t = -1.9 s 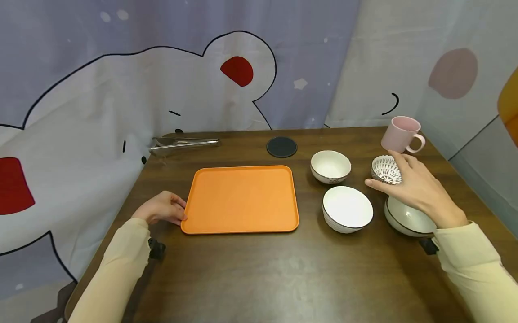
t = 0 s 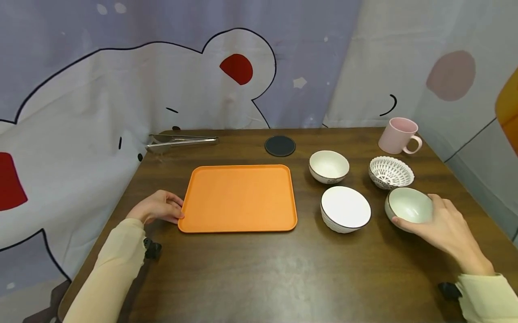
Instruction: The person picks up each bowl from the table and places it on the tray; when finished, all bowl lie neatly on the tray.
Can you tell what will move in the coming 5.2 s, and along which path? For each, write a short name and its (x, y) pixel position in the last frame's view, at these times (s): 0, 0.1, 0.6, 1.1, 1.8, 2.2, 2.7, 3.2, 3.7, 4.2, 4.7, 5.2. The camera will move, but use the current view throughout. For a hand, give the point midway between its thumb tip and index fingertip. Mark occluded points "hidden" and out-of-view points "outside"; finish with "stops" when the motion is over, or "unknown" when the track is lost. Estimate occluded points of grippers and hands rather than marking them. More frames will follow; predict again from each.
pale green bowl with dark rim: (410, 209) (411, 208) (409, 200) (401, 192) (375, 178) (358, 174) (341, 172) (322, 166) (305, 160) (288, 157) (273, 156) (256, 158)
right hand: (406, 207) (406, 206) (406, 197) (396, 190) (369, 176) (354, 173) (339, 170) (321, 165) (304, 159) (287, 155) (271, 156) (255, 157)

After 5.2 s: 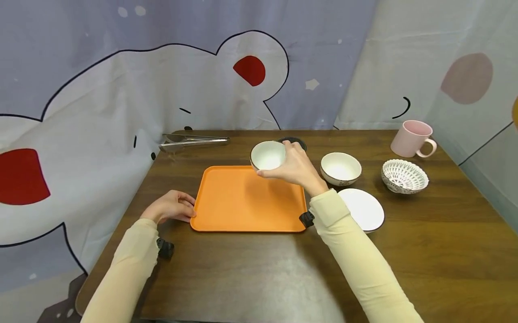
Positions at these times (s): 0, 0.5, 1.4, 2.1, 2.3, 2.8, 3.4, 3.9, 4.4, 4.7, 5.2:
pale green bowl with dark rim: (269, 158) (254, 162) (228, 170) stops
right hand: (267, 158) (252, 162) (227, 167) (228, 163) (231, 160) (239, 160) (247, 159) (254, 162) (266, 161) (273, 161) (290, 159)

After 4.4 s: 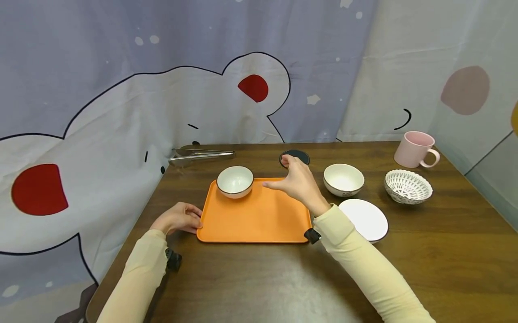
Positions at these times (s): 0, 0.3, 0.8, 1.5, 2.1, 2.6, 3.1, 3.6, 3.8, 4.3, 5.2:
right hand: (270, 171) (277, 171) (293, 169) (312, 163) (330, 160) (354, 163) (376, 167) (398, 175) (405, 181) (405, 187) (402, 182)

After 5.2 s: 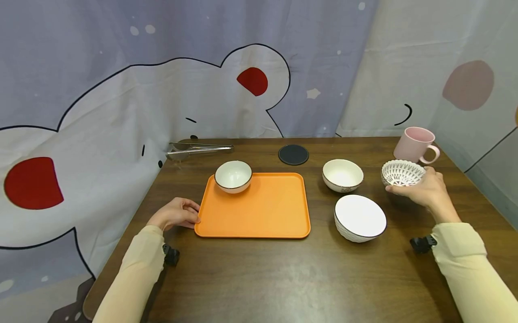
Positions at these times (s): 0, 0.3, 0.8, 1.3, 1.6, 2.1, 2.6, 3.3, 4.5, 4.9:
white lattice bowl: (404, 176) (400, 173) (389, 173) (375, 171) (365, 171) (351, 170) (337, 168) (319, 167) (286, 171) (279, 174)
right hand: (401, 179) (397, 175) (386, 176) (373, 174) (362, 175) (349, 172) (336, 170) (318, 168) (287, 171) (280, 174)

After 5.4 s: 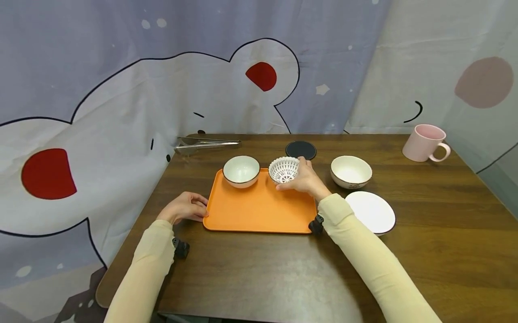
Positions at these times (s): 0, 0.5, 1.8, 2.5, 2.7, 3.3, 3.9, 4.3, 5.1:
right hand: (285, 172) (288, 170) (298, 171) (304, 176) (308, 176) (322, 182) (340, 192) (354, 198) (362, 212)

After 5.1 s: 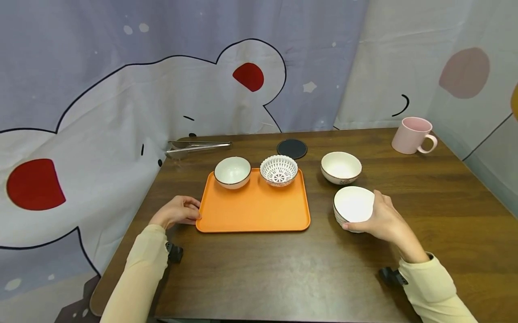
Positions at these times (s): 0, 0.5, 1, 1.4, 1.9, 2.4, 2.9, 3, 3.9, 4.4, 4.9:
large white bowl with dark rim: (357, 209) (355, 210) (349, 204) (340, 200) (326, 198) (310, 196) (300, 193) (298, 192) (276, 194) (262, 193) (249, 199)
right hand: (352, 207) (351, 209) (346, 203) (338, 200) (325, 196) (310, 194) (301, 191) (299, 191) (276, 191) (262, 192) (249, 196)

